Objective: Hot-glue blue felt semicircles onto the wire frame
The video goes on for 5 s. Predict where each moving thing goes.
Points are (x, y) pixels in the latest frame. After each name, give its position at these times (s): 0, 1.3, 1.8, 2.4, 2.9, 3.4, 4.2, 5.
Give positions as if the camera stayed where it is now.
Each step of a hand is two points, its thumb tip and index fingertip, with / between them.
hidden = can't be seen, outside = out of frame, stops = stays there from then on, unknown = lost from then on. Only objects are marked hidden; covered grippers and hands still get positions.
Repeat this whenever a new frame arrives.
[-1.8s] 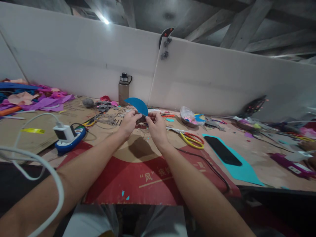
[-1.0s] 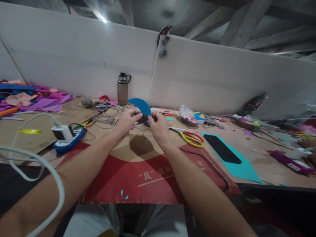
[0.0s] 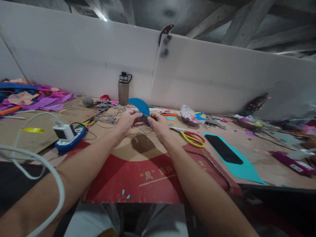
blue felt crescent with dark base: (140, 106) (147, 108) (153, 110) (151, 111) (153, 110) (150, 109) (151, 109) (155, 109)
left hand: (144, 114)/(140, 114) (145, 116)/(144, 114) (146, 116)/(146, 116) (145, 113)/(143, 115) (145, 112)/(144, 113) (142, 111)/(141, 112) (142, 110)/(140, 111) (145, 111)/(146, 111)

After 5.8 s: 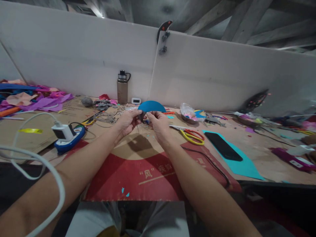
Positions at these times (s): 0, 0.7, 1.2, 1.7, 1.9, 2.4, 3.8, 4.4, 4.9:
blue felt crescent with dark base: (151, 106) (154, 106) (147, 103) (145, 106) (143, 107) (142, 106) (141, 108) (140, 109) (125, 97)
length of brown twine: hidden hidden hidden hidden hidden hidden (151, 133) (148, 132) (138, 116)
left hand: (143, 112)/(143, 112) (145, 115)/(148, 112) (147, 114)/(147, 114) (145, 116)/(145, 117) (145, 116)/(145, 118) (145, 116)/(143, 117) (144, 116)/(142, 117) (142, 117)/(141, 116) (128, 104)/(128, 105)

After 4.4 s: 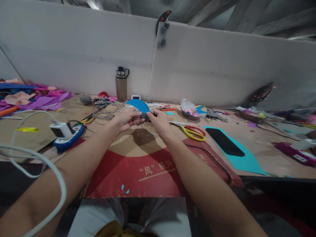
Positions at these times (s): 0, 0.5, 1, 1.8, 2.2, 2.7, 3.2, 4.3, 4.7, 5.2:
blue felt crescent with dark base: (139, 106) (123, 94) (102, 85) (133, 95) (128, 93) (129, 95) (140, 101) (133, 100) (128, 98) (130, 101)
length of brown twine: (148, 129) (137, 113) (138, 98) (130, 128) (126, 134) (126, 135) (124, 140) (126, 140) (129, 139) (129, 139)
left hand: (142, 114)/(141, 113) (127, 100)/(126, 101) (108, 92)/(107, 94) (137, 102)/(136, 104) (134, 102)/(131, 103) (134, 103)/(131, 104) (145, 111)/(143, 113) (137, 108)/(135, 108) (133, 107)/(130, 107) (133, 109)/(132, 110)
right hand: (148, 112)/(149, 117) (144, 114)/(145, 117) (171, 103)/(163, 104) (138, 112)/(144, 111) (137, 117)/(136, 123) (132, 127)/(132, 130) (149, 107)/(148, 111) (140, 125)/(139, 131) (158, 115)/(157, 121) (157, 122)/(157, 122)

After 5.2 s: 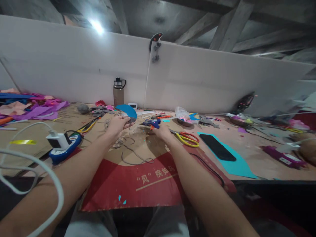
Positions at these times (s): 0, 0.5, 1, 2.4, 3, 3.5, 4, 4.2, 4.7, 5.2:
blue hot glue gun: (154, 123) (154, 115) hidden (150, 117) (151, 117) (151, 117) (151, 117) (154, 116) (150, 130) (148, 130)
right hand: (153, 130)/(154, 130) (151, 124)/(151, 118) unknown

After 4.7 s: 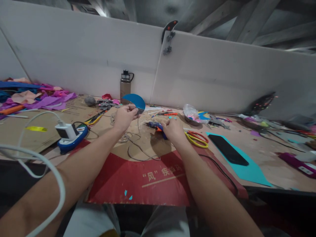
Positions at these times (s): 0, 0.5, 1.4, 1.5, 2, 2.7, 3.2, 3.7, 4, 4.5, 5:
blue felt crescent with dark base: (136, 100) (138, 101) (142, 103) (142, 103) (142, 103) (144, 108) (152, 109) (150, 107) (153, 109) (155, 108) (151, 106)
length of brown twine: (133, 142) (134, 144) (144, 145) (144, 145) (144, 145) (145, 145) (146, 144) stops
left hand: (139, 109)/(137, 110) (141, 110)/(140, 111) (145, 112)/(143, 114) (144, 112)/(142, 113) (144, 112)/(143, 112) (144, 115)/(145, 114) (153, 118)/(151, 116) (147, 113)/(145, 111) (145, 113)/(141, 111) (146, 112)/(144, 111) (141, 109)/(140, 111)
right hand: (159, 121)/(163, 124) (144, 113)/(145, 115) (153, 112)/(152, 114) (153, 111)/(152, 114) (153, 113)/(151, 113) (149, 114)/(148, 116) (150, 114)/(148, 116) (150, 115)/(148, 116) (151, 113)/(151, 116) (152, 113)/(153, 116) (150, 115)/(147, 118)

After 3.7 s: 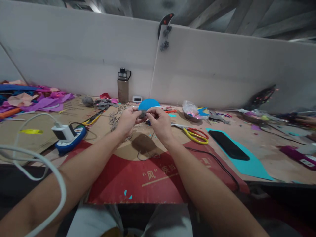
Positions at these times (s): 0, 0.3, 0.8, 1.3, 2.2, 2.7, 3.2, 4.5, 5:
blue felt crescent with dark base: (148, 105) (151, 107) (153, 106) (149, 104) (137, 99) (136, 105) (136, 105) (138, 108) (138, 107)
blue hot glue gun: (150, 123) (150, 123) (150, 123) (150, 123) (166, 116) (167, 107) (161, 108) hidden (156, 111)
length of brown twine: (146, 145) (148, 144) (149, 144) (147, 144) (134, 138) (135, 138) (137, 140) stops
left hand: (145, 111)/(143, 110) (143, 111)/(138, 109) (144, 111)/(142, 110) (139, 107)/(138, 109) (129, 104)/(129, 105) (129, 107)/(129, 109) (133, 106)/(133, 109) (138, 110)/(138, 111) (138, 110)/(137, 111)
right hand: (149, 114)/(147, 114) (149, 112)/(149, 114) (150, 111)/(151, 115) (148, 113)/(146, 117) (163, 123)/(164, 122) (162, 116)/(163, 110) (157, 117)/(156, 112) unknown

